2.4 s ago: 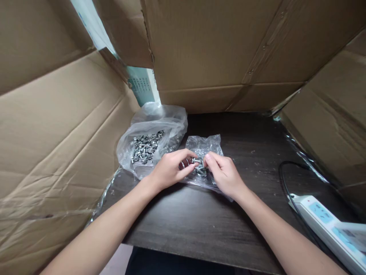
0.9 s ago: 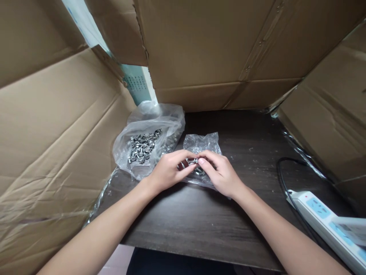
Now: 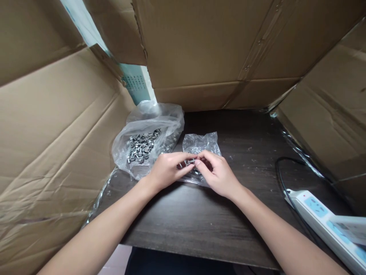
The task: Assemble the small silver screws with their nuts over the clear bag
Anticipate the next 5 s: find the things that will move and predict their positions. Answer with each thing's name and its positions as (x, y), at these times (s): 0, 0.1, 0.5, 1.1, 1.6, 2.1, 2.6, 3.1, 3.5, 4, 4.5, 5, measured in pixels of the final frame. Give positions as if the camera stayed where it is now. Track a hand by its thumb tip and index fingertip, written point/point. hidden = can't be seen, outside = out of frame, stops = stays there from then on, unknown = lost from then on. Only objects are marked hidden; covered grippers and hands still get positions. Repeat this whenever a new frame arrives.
right hand: (195, 161)/(197, 167) (195, 161)/(196, 166) (194, 161)/(192, 163) (198, 157)/(205, 171) (197, 159)/(198, 168) (198, 160)/(197, 165) (199, 162)/(199, 166) (201, 160)/(200, 166) (200, 155)/(206, 173) (200, 157)/(201, 166) (200, 156)/(200, 164) (200, 157)/(201, 168)

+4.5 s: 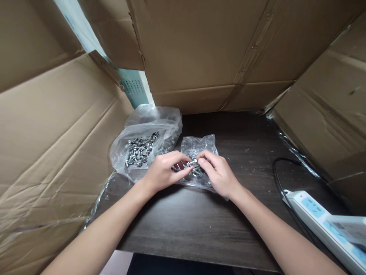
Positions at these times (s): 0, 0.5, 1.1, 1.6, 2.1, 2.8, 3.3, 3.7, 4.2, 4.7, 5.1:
right hand: (199, 157)/(199, 165) (199, 158)/(199, 169) (198, 162)/(194, 165) (193, 166)/(196, 172) (196, 163)/(195, 169) (196, 160)/(195, 167) (198, 157)/(205, 173) (197, 161)/(201, 173) (197, 158)/(197, 168) (198, 158)/(198, 169) (196, 161)/(196, 170)

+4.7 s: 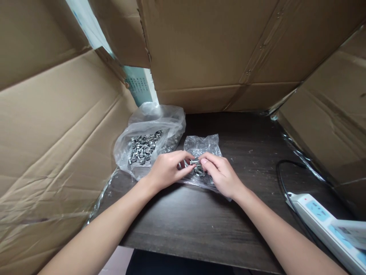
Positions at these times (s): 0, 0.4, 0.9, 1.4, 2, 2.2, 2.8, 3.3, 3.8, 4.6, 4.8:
right hand: (202, 158)/(201, 168) (199, 161)/(199, 169) (199, 164)/(201, 173) (200, 165)/(198, 166) (199, 163)/(197, 166) (199, 160)/(199, 169) (198, 160)/(200, 170) (202, 157)/(207, 171) (198, 164)/(198, 169) (201, 158)/(203, 170) (199, 163)/(197, 167)

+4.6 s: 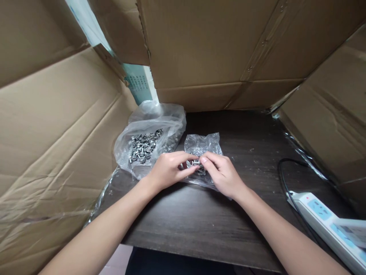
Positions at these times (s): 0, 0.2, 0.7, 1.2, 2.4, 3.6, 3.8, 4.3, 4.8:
right hand: (201, 157)/(203, 170) (199, 162)/(198, 167) (198, 159)/(205, 173) (199, 160)/(199, 169) (197, 163)/(195, 167) (197, 162)/(198, 168) (199, 159)/(205, 172) (197, 163)/(198, 170) (197, 165)/(198, 170)

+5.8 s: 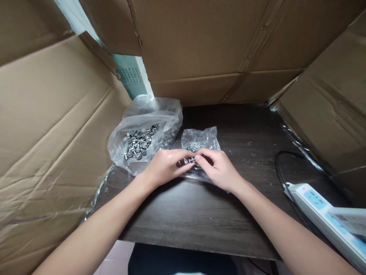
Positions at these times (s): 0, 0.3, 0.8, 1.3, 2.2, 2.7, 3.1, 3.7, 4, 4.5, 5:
right hand: (196, 157)/(194, 164) (196, 159)/(195, 161) (199, 152)/(207, 167) (197, 155)/(195, 160) (199, 158)/(196, 158) (198, 158)/(196, 159) (197, 156)/(196, 162) stops

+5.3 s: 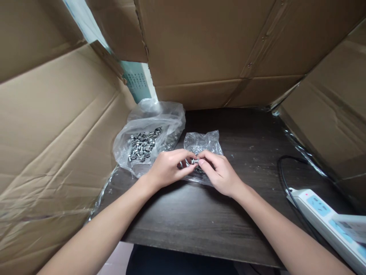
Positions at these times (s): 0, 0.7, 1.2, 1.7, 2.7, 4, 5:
right hand: (199, 160)/(197, 166) (198, 160)/(198, 167) (199, 157)/(202, 169) (198, 158)/(199, 167) (200, 157)/(207, 170) (198, 161)/(200, 168) (199, 158)/(202, 169)

